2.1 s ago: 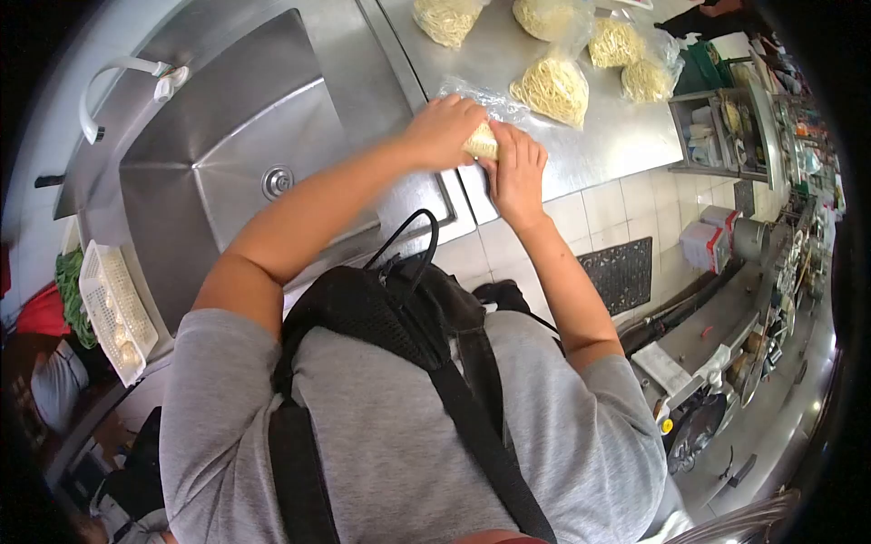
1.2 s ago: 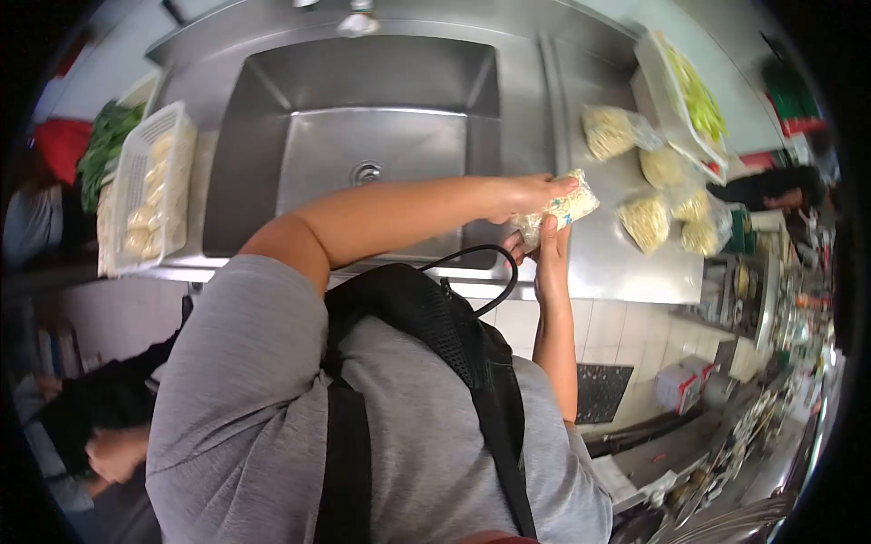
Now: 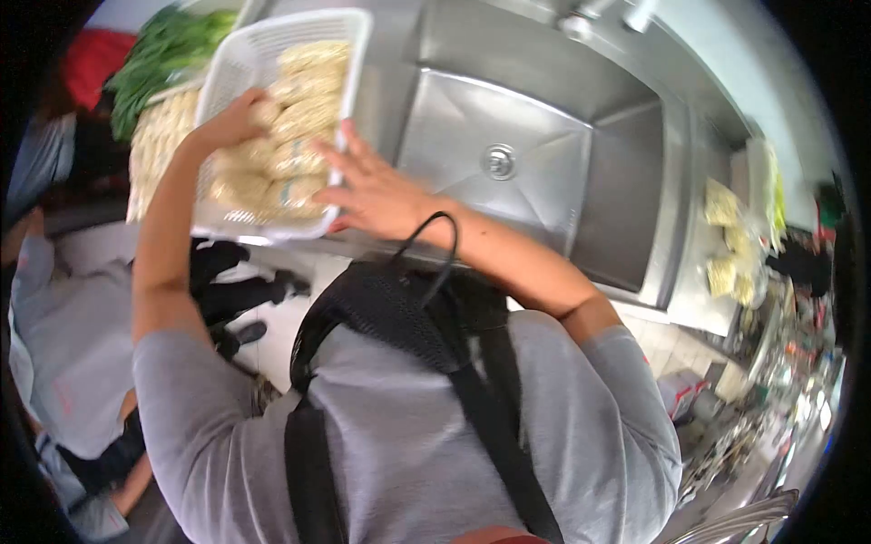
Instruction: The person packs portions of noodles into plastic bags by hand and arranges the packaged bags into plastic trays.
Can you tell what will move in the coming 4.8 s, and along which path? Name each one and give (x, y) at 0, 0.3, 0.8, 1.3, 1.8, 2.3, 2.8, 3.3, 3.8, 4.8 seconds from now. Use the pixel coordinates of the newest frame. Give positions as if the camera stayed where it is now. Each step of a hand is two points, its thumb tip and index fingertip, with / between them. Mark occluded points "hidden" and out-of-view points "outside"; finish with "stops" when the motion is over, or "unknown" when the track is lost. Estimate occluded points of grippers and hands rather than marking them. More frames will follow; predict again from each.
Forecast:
clear bag of yellow noodles: (721, 275) (721, 275) (724, 274) (721, 271) (716, 289) (714, 298) (683, 297) (704, 274) (718, 281) (727, 242)
clear bag of yellow noodles: (721, 204) (721, 204) (721, 204) (721, 204) (721, 204) (721, 204) (721, 204) (721, 204) (721, 204) (708, 287)
left hand: (263, 134)/(269, 96) (225, 129)/(235, 102) (279, 54)/(277, 47) (718, 214)/(717, 208) (738, 298)/(739, 297) (751, 304)/(753, 298) (691, 293)/(692, 290) (721, 271)/(715, 273) (734, 271)/(733, 263) (738, 281)/(738, 275)
right hand: (338, 227)/(319, 200) (423, 191)/(402, 160) (725, 285)/(736, 291) (745, 287)/(739, 279) (727, 303)/(731, 304) (734, 309)/(733, 311) (699, 298)/(701, 292) (720, 284)/(713, 272) (739, 289)/(729, 274) (721, 292)/(723, 286)

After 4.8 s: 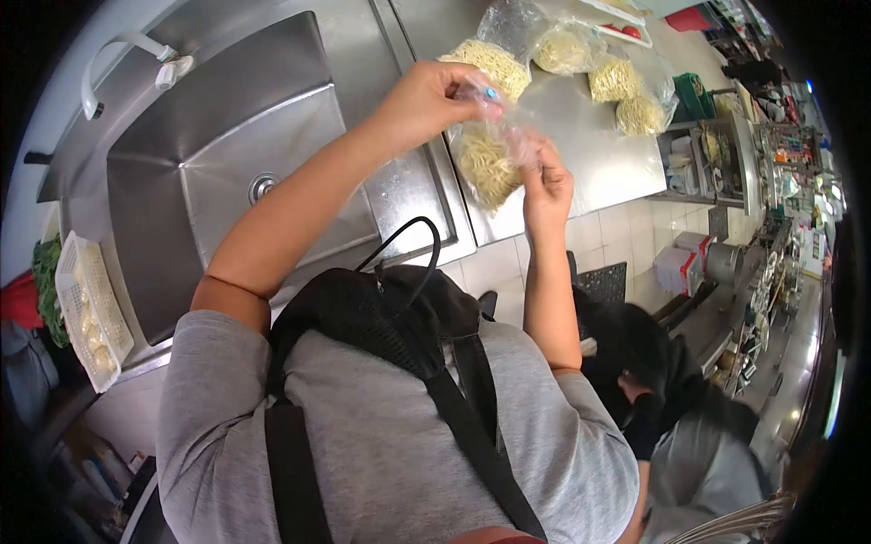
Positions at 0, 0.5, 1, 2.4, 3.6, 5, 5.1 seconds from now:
clear bag of yellow noodles: (487, 163) (494, 168) (477, 177) (466, 198) (476, 182) stops
left hand: (497, 114)/(500, 104) (510, 161)/(503, 140) (502, 139)/(494, 127) (485, 134)/(492, 141) (529, 133)/(529, 149) (489, 165)/(494, 155) (481, 157)/(485, 148)
right hand: (508, 155)/(507, 142) (512, 163)/(522, 139) (521, 154)/(519, 143) (503, 161)/(495, 152) (514, 176)/(510, 165) (496, 176)/(498, 162) (499, 166)/(498, 165)

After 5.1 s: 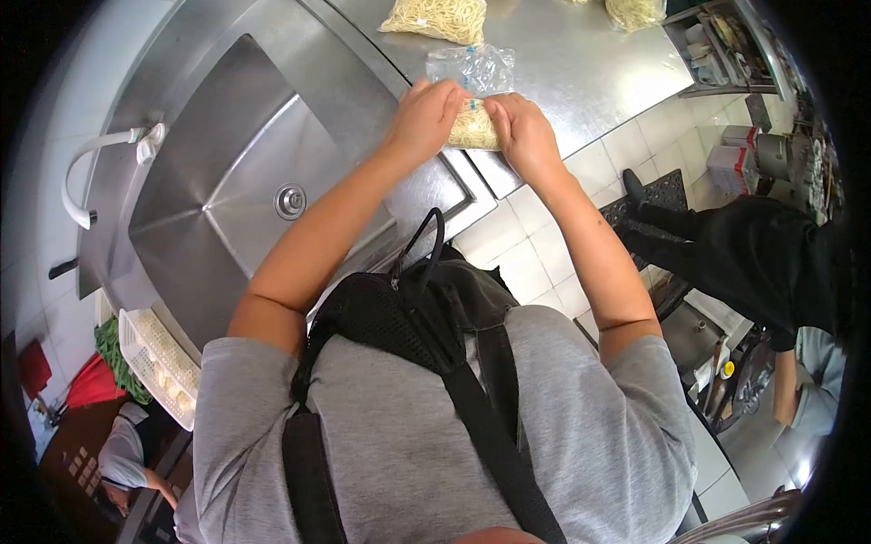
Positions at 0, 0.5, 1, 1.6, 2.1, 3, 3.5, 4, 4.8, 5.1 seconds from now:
clear bag of yellow noodles: (471, 125) (485, 133) (497, 125) (334, 190) (116, 355) (153, 351) (151, 357) hidden hidden hidden
clear bag of yellow noodles: outside outside outside outside outside outside outside outside (540, 26) (520, 159)
left hand: (464, 104)/(467, 93) (478, 152)/(484, 108) (496, 148)/(492, 108) (304, 159)/(364, 160) (122, 358)/(112, 353) (154, 369)/(146, 346) (158, 367)/(144, 350) (143, 364)/(133, 359) (145, 210)/(145, 193) (483, 157)/(495, 93)
right hand: (486, 107)/(487, 106) (493, 143)/(496, 115) (511, 104)/(510, 92) (325, 204)/(336, 201) (213, 323)/(217, 295) (182, 347)/(162, 343) (166, 351)/(158, 362) (228, 207)/(191, 198) outside (542, 125)/(563, 123)

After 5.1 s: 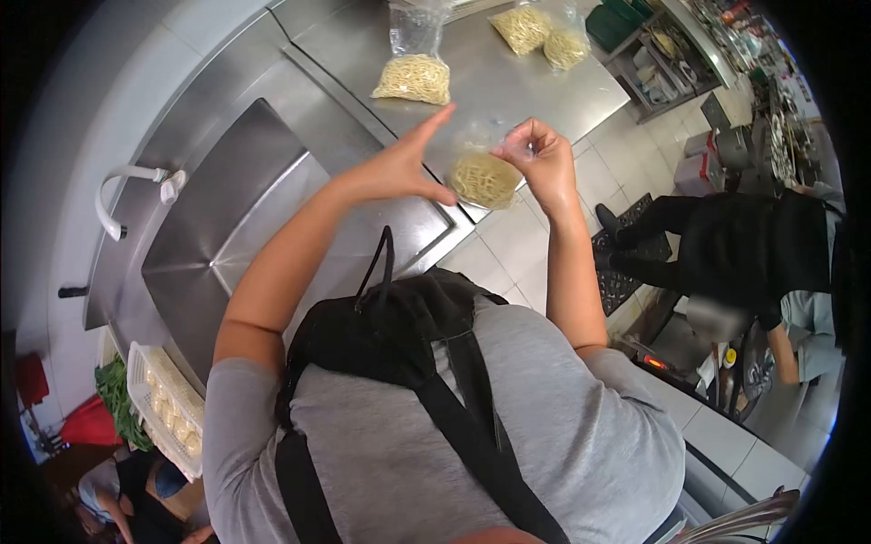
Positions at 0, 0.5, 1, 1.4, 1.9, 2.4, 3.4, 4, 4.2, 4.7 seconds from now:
clear bag of yellow noodles: (483, 178) (458, 187) (434, 164) (433, 150) (426, 151) (439, 183) (444, 166) (453, 164) (449, 169) (460, 138)
left hand: (455, 178)/(458, 131) (466, 163)/(469, 154) (434, 127)/(429, 118) (426, 150)/(433, 155) (446, 131)/(453, 130) (433, 110)/(421, 78) (446, 151)/(447, 137) (456, 180)/(456, 148) (454, 176)/(446, 152) (467, 123)/(446, 127)
right hand: (494, 149)/(508, 144) (466, 185)/(472, 145) (444, 123)/(442, 118) (455, 155)/(440, 161) (455, 155)/(444, 131) (433, 152)/(432, 152) (451, 147)/(452, 146) (459, 174)/(459, 147) (460, 157)/(459, 150) (491, 154)/(485, 156)

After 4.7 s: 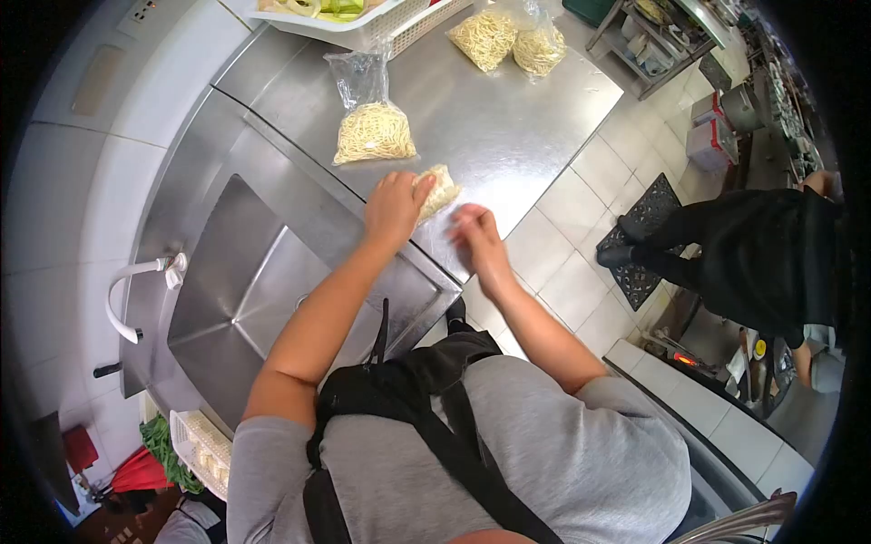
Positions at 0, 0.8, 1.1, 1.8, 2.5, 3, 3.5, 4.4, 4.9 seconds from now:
clear bag of yellow noodles: (433, 192) (296, 307) (255, 375) (166, 465) (190, 432) hidden hidden hidden hidden
clear bag of yellow noodles: (539, 49) (533, 49) (543, 66) (458, 292) (377, 345) (326, 399) (420, 255) (429, 275) (435, 249)
left hand: (433, 180)/(415, 185) (266, 284)/(304, 289) (222, 366)/(256, 358) (174, 470)/(160, 469) (196, 439)/(185, 427) (160, 438)/(157, 429) (350, 299)/(344, 256) (381, 229)/(369, 221) (459, 284)/(443, 241)
right hand: (464, 213)/(461, 211) (529, 32)/(567, 30) (584, 54)/(572, 51) (503, 290)/(500, 258) (403, 348)/(395, 312) (325, 386)/(317, 356) (429, 230)/(417, 202) (413, 242)/(410, 246) (424, 200)/(410, 183)

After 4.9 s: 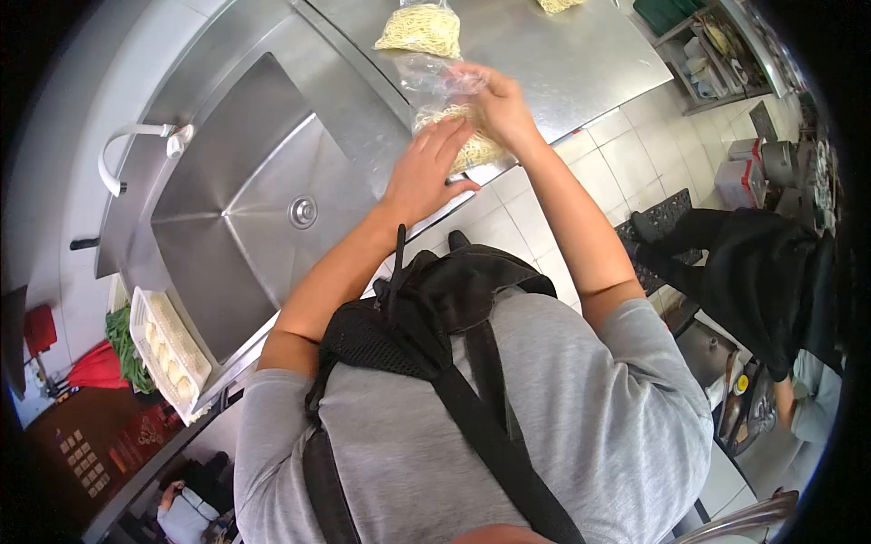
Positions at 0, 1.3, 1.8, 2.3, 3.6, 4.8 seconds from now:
clear bag of yellow noodles: (460, 139) (462, 118) (471, 104) (478, 110) (128, 313) (137, 306)
clear bag of yellow noodles: (559, 4) (559, 4) (559, 4) outside (473, 186) (442, 100)
left hand: (476, 180)/(472, 127) (464, 136)/(458, 98) (484, 113)/(474, 83) (495, 115)/(473, 97) (138, 314)/(123, 305) (124, 248)/(120, 243)
right hand: (461, 86)/(451, 69) (478, 128)/(463, 96) (473, 85)/(477, 88) outside (540, 146)/(519, 108) (461, 47)/(451, 49)

